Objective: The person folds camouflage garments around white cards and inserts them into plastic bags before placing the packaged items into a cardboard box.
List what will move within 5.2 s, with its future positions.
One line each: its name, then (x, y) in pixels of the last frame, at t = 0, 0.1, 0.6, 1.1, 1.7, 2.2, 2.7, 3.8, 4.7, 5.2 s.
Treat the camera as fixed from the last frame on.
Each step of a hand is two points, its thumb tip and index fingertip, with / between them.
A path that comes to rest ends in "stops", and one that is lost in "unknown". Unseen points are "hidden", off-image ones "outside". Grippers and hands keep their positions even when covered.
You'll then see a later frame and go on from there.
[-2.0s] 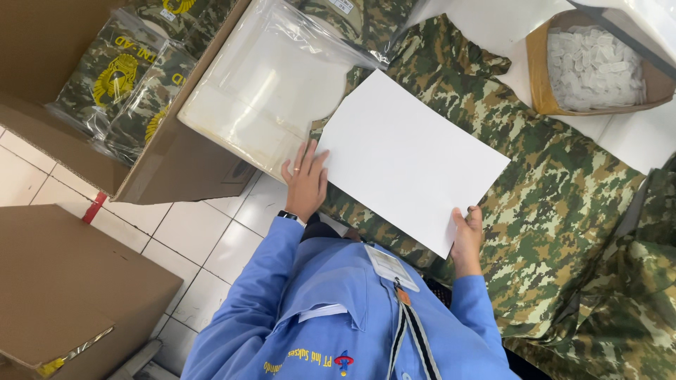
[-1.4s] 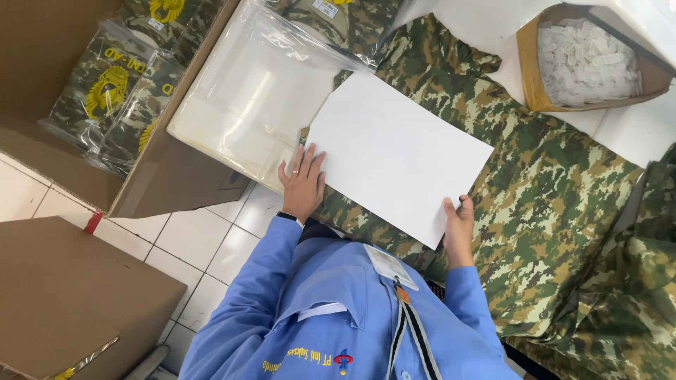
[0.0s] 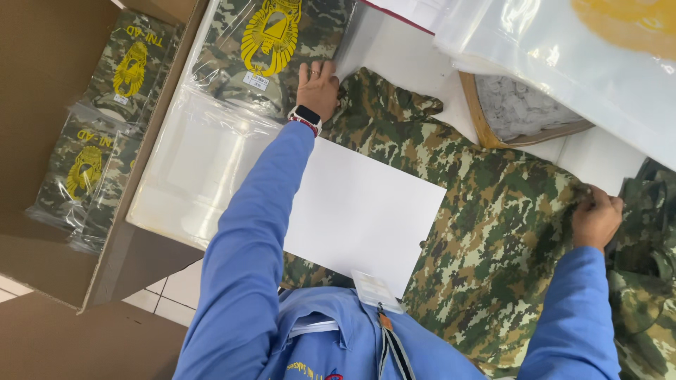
camouflage T-shirt: (454, 222) (456, 222) (444, 247) (438, 246) (419, 250) (409, 256) (403, 255) (403, 261) (405, 255) (400, 240)
left hand: (331, 101)/(333, 96) (332, 99)/(340, 95) (287, 180)/(305, 166) (303, 192)/(304, 184) (287, 177)/(283, 158) (270, 168)/(266, 160) (316, 260)/(303, 234) (270, 258)/(234, 246) (280, 228)/(287, 228) (294, 211)/(298, 190)
right hand: (594, 205)/(593, 189) (592, 207)/(595, 197) (556, 302)/(577, 290) (370, 205)/(369, 193) (523, 267)/(542, 256) (527, 274)/(548, 263) (364, 216)/(362, 210) outside (557, 340)/(554, 330) (457, 235)/(463, 226)

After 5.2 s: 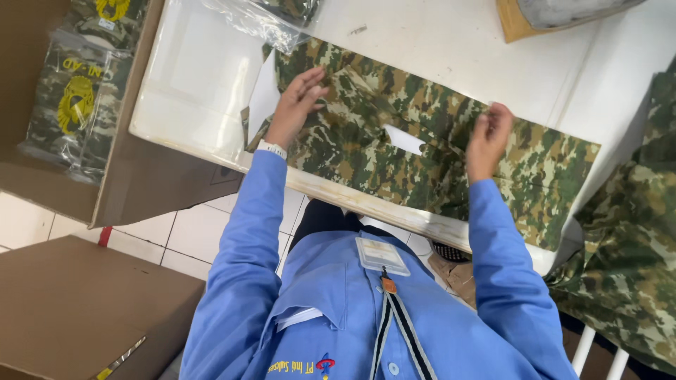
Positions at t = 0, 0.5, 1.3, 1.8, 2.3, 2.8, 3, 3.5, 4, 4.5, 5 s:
camouflage T-shirt: (423, 137) (390, 133) (394, 129) (411, 127) (408, 129) (392, 125) (382, 120) (376, 119) (379, 116) (384, 114) (391, 130)
white card: (264, 95) (264, 95) (272, 76) (263, 75) (265, 77) (264, 76) (265, 78) (264, 79) (264, 79) (267, 78) (241, 89)
small clear plastic clip: hidden hidden hidden hidden hidden (380, 30) (277, 98) (262, 103) (257, 100) (264, 100) (267, 99)
left hand: (314, 97)/(316, 78) (272, 126)/(265, 121) (285, 115)/(280, 107) (278, 115)/(263, 107) (281, 117)/(268, 110) (279, 117)/(266, 109) (280, 115)/(269, 108) (278, 117)/(267, 110) (272, 117)/(259, 110) (273, 115)/(263, 109) (293, 110)/(288, 92)
right hand: (485, 122)/(492, 111) (339, 88)/(346, 78) (294, 101)/(298, 98) (452, 0)/outside outside (389, 36)/(392, 5) (293, 106)/(284, 99) (276, 108)/(273, 108) (272, 104)/(261, 99) (284, 118)/(276, 107) (429, 147)/(424, 117)

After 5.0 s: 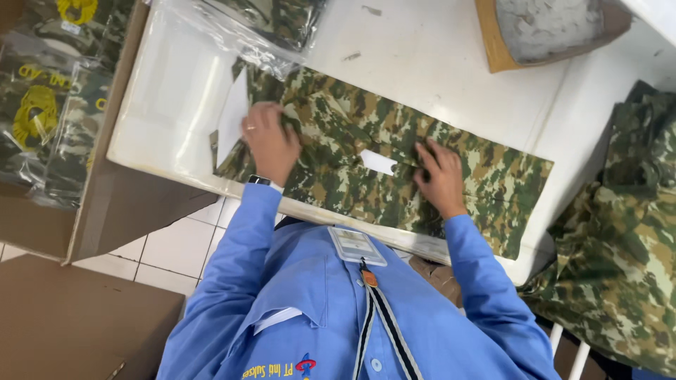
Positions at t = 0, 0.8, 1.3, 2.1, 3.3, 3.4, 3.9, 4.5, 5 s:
camouflage T-shirt: (386, 158) (387, 157) (444, 177) (365, 164) (418, 73) (472, 47) (406, 126) (407, 132) (407, 132)
white card: (232, 114) (232, 114) (327, 118) (353, 80) hidden hidden hidden hidden hidden
small clear plastic clip: (265, 131) (270, 129) (360, 140) hidden hidden hidden hidden hidden hidden
left hand: (289, 139)/(285, 123) (386, 183)/(390, 179) (450, 220)/(461, 202) (320, 136)/(312, 130) (356, 30)/(359, 21) (362, 49)/(364, 46) (328, 190)/(331, 195) (322, 185)/(339, 179) (328, 150)/(341, 145)
right hand: (423, 176)/(418, 149) (521, 210)/(530, 215) (593, 229)/(601, 233) (419, 190)/(431, 176) (559, 64)/(572, 52) (602, 97)/(610, 81) (434, 227)/(425, 223) outside outside

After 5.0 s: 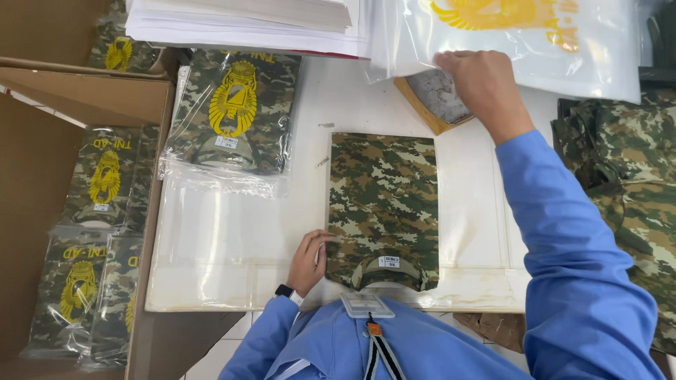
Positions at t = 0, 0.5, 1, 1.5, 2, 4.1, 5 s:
clear plastic bag with yellow emblem: (502, 32) (474, 31) (385, 195) (403, 198) (404, 212) (358, 157) (340, 128)
left hand: (324, 250)/(333, 242) (389, 74)/(411, 78) (324, 231)/(315, 228) (371, 282)/(363, 281) (432, 286)/(429, 278) (375, 259)/(317, 233) (310, 200)/(293, 179)
right hand: (467, 76)/(441, 60) (445, 82)/(459, 92) (428, 220)/(437, 224) (455, 269)/(446, 267) (431, 266)/(436, 275) (323, 180)/(313, 156) (363, 185)/(371, 174)

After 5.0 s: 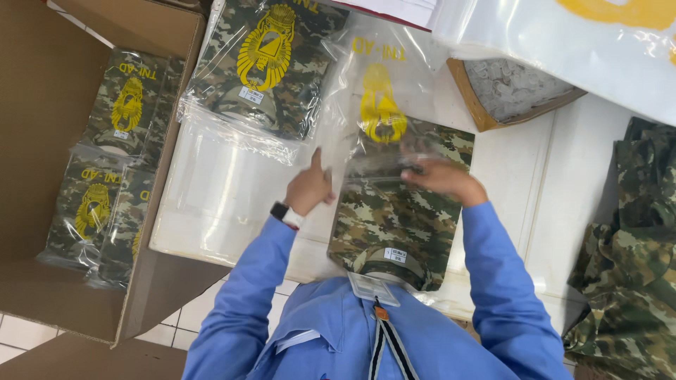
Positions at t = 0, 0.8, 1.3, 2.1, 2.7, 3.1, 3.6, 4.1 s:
camouflage T-shirt: (401, 203) (401, 202) (452, 248) (413, 215) (431, 212) (431, 199) (415, 197) (380, 217)
clear plastic bag with yellow emblem: (380, 106) (401, 68) (395, 73) (394, 84) (397, 87) (392, 82) (391, 84) (402, 94)
left hand: (330, 176)/(317, 150) (379, 135)/(394, 125) (372, 140)/(385, 130) (363, 157)/(372, 141) (347, 162)/(339, 152) (350, 167)/(346, 163) (345, 173)/(344, 167) (335, 156)/(326, 157)
right hand: (391, 174)/(402, 162) (452, 180)/(464, 169) (493, 217)/(499, 199) (455, 183)/(462, 166) (363, 219)/(358, 191) (377, 198)/(367, 180) (453, 167)/(478, 154) (429, 176)/(451, 179)

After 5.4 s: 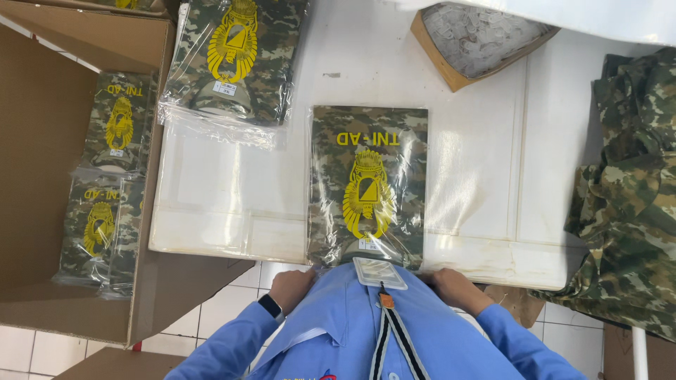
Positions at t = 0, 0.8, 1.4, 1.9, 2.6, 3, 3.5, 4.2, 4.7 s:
camouflage T-shirt: (368, 188) (364, 136) (349, 100) (237, 45) (248, 41) stops
clear plastic bag with yellow emblem: (368, 192) (363, 145) (347, 109) (234, 48) (245, 44) stops
second camouflage T-shirt: (628, 216) (628, 216) (628, 216) (628, 216) (628, 216) (628, 216) (628, 216) (628, 216) outside
left hand: (310, 284)/(313, 276) (315, 200)/(297, 195) (251, 223)/(246, 209) (243, 226)/(238, 214) (240, 226)/(236, 213) (240, 226)/(239, 213) (352, 215)/(364, 205) (445, 257)/(456, 257) (516, 257)/(523, 240)
right hand: (422, 293)/(418, 292) (416, 196)/(423, 192) (392, 168)/(393, 157) (274, 87)/(296, 81) (284, 65)/(306, 52) (325, 145)/(327, 129) (479, 273)/(484, 261) outside outside

